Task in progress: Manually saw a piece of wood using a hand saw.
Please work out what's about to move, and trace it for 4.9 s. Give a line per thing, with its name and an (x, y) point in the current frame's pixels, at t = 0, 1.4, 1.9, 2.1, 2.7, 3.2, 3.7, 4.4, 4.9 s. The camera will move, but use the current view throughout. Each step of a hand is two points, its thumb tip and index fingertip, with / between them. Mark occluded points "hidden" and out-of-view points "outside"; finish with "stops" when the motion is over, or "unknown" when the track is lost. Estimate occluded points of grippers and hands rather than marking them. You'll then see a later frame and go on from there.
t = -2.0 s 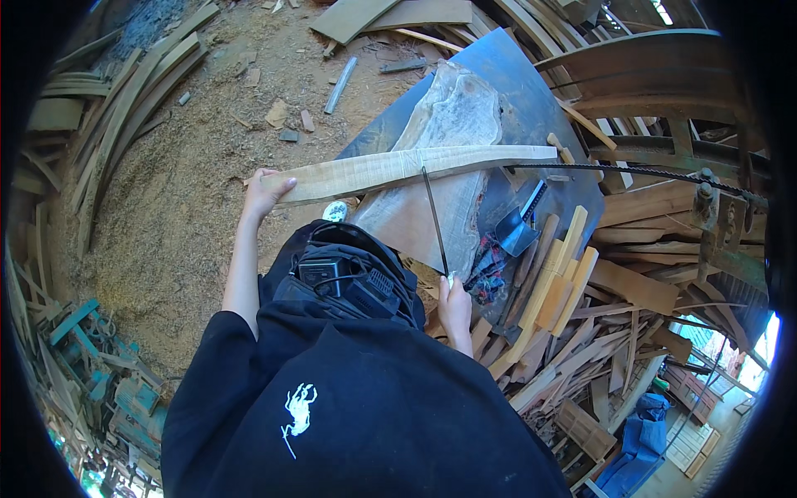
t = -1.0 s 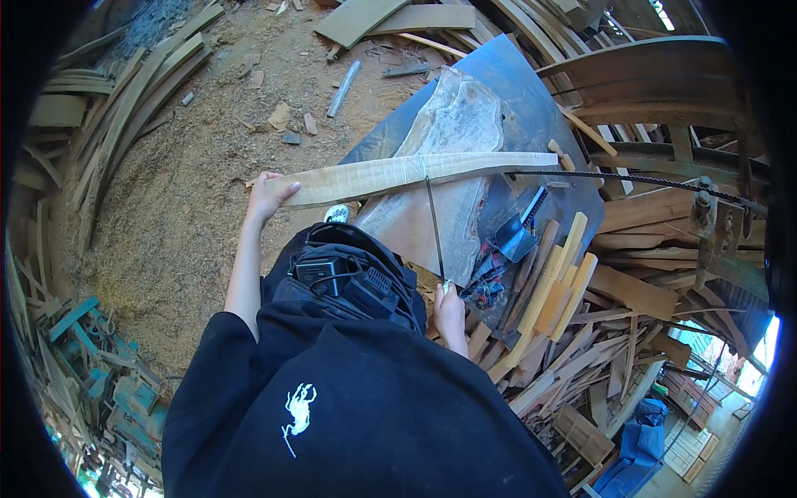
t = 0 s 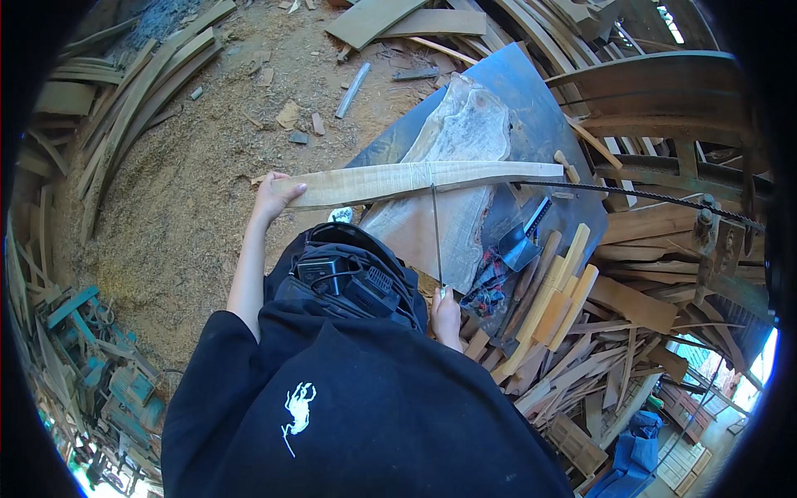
thin hand saw blade with wrapped grip: (437, 237) (453, 210) (443, 164) (441, 166) (439, 187) stops
left hand: (305, 188)/(288, 181) (298, 182)/(283, 179) (301, 174)/(296, 188) (298, 168)/(294, 183) (297, 171)/(290, 186) (298, 167)/(292, 185) (372, 178)/(357, 150) (400, 180)/(396, 163) (402, 174)/(397, 163)
right hand: (438, 291)/(442, 293) (445, 271)/(449, 268) (442, 219)/(444, 219) (444, 223)/(444, 225) (443, 247)/(444, 252) (442, 245)/(445, 249) (447, 241)/(452, 245) (445, 248)/(450, 253) (448, 240)/(453, 244)

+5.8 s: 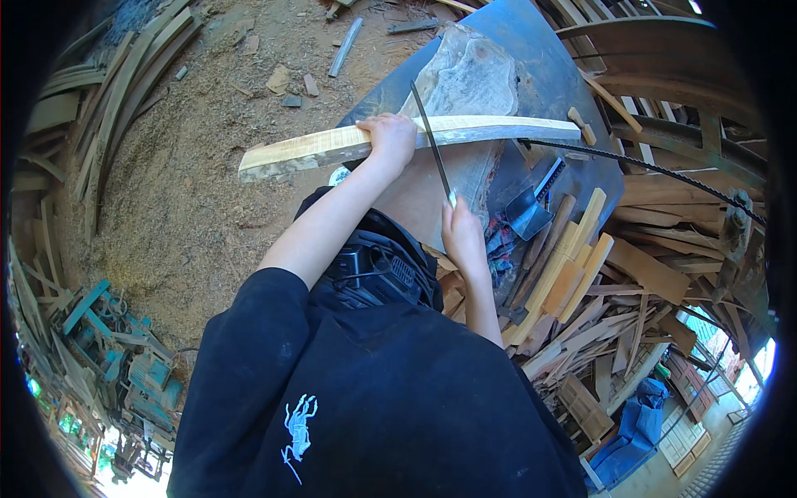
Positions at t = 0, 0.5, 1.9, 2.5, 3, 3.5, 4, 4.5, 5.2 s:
thin hand saw blade with wrapped grip: (431, 139) (434, 147) (433, 143) (432, 141) (427, 121) (430, 121) (429, 136) (438, 176) (434, 144)
right hand: (445, 203)/(453, 208) (450, 208)/(457, 214) (446, 208)/(453, 215) (445, 204)/(451, 212) (441, 181)/(447, 191) (443, 181)/(449, 189) (438, 199)/(445, 205) (448, 242)/(453, 243) (443, 209)/(449, 215)

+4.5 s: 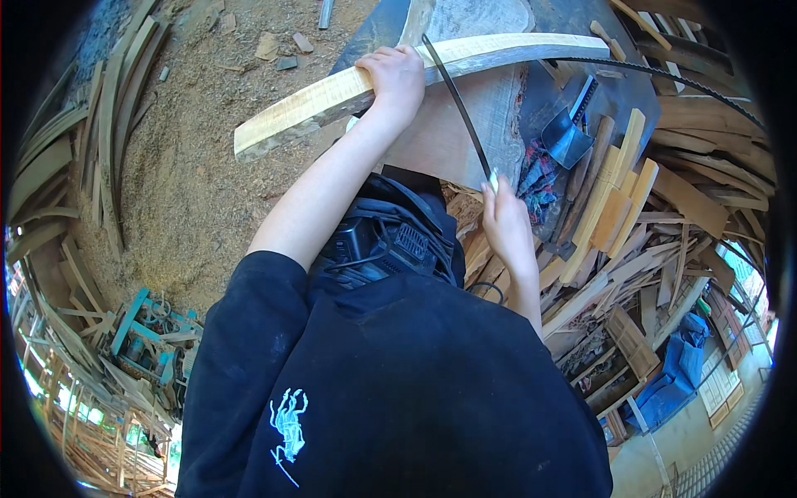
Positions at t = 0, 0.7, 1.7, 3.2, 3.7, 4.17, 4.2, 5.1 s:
thin hand saw blade with wrapped grip: (461, 106) (449, 71) (460, 98) (461, 96) (442, 55) (440, 65) (438, 54) (447, 86)
right hand: (485, 181)/(491, 180) (474, 142)/(482, 149) (489, 171)/(498, 178) (490, 177)/(499, 183) (464, 132)/(473, 137) (463, 140)/(474, 145) (459, 123)/(469, 128) (473, 161)/(480, 165)

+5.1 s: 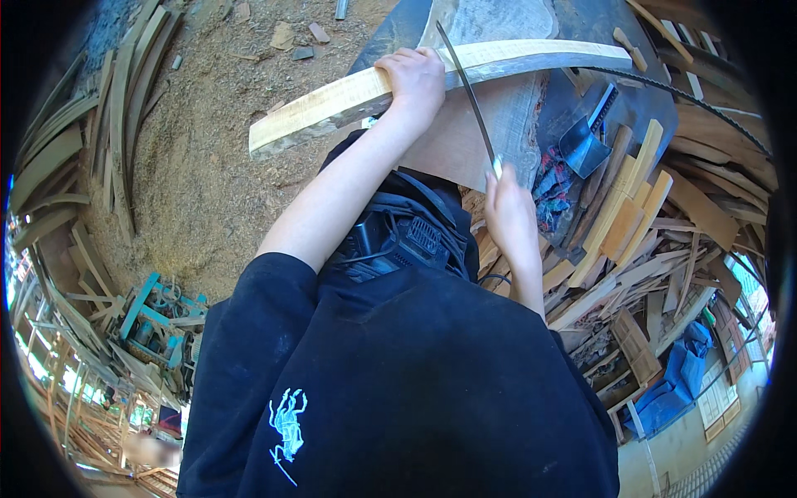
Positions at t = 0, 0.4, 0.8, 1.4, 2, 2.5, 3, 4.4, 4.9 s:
long curved pale wood piece: (445, 67) (453, 69) (456, 70) (457, 69) (455, 60) (450, 62) (453, 69) (455, 83) (450, 76)
thin hand saw blade with wrapped grip: (470, 92) (457, 47) (463, 50) (469, 61) (461, 45) (485, 122) (485, 137) (532, 142) (495, 137)
left hand: (425, 71)/(414, 55) (428, 75)/(420, 52) (427, 75)/(422, 56) (428, 72)/(422, 54) (434, 75)/(426, 61) (426, 79)/(416, 60) (429, 95)/(416, 54) (438, 84)/(428, 73) (431, 102)/(413, 57)
right hand: (491, 171)/(498, 174) (475, 114)/(484, 119) (477, 115)/(486, 123) (486, 129)/(494, 135) (476, 106)/(484, 112) (503, 211)/(510, 215) (498, 221)/(500, 219) (521, 225)/(519, 225) (502, 224)/(503, 221)

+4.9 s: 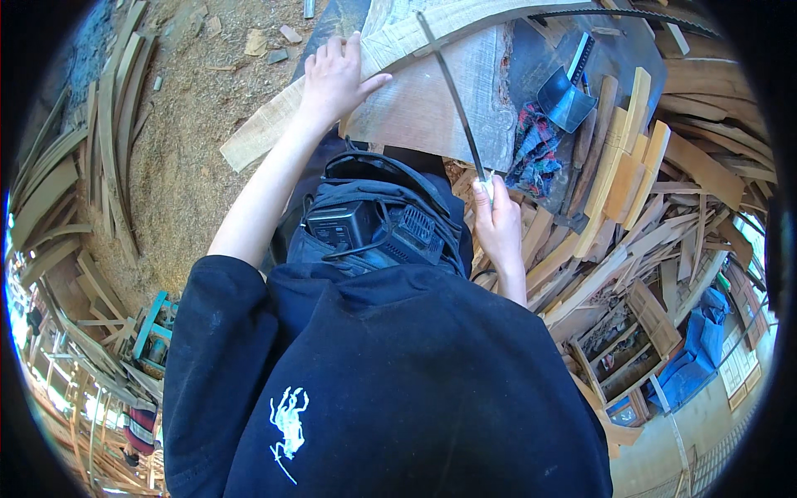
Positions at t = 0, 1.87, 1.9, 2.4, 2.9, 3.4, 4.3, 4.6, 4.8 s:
long curved pale wood piece: (398, 45) (388, 70) stops
thin hand saw blade with wrapped grip: (455, 96) (447, 75) (441, 72) (424, 74) (412, 60) (446, 88) (451, 100) stops
left hand: (383, 74)/(357, 34) (353, 103)/(363, 78) (354, 102)/(362, 80) (361, 89)/(360, 87) (363, 89)/(361, 88) (369, 92)/(363, 90) stops
right hand: (477, 187)/(480, 185) (472, 154)/(476, 155) (471, 155)/(474, 155) (470, 148)/(477, 146) (463, 128)/(474, 131) (495, 169)/(502, 165) unknown

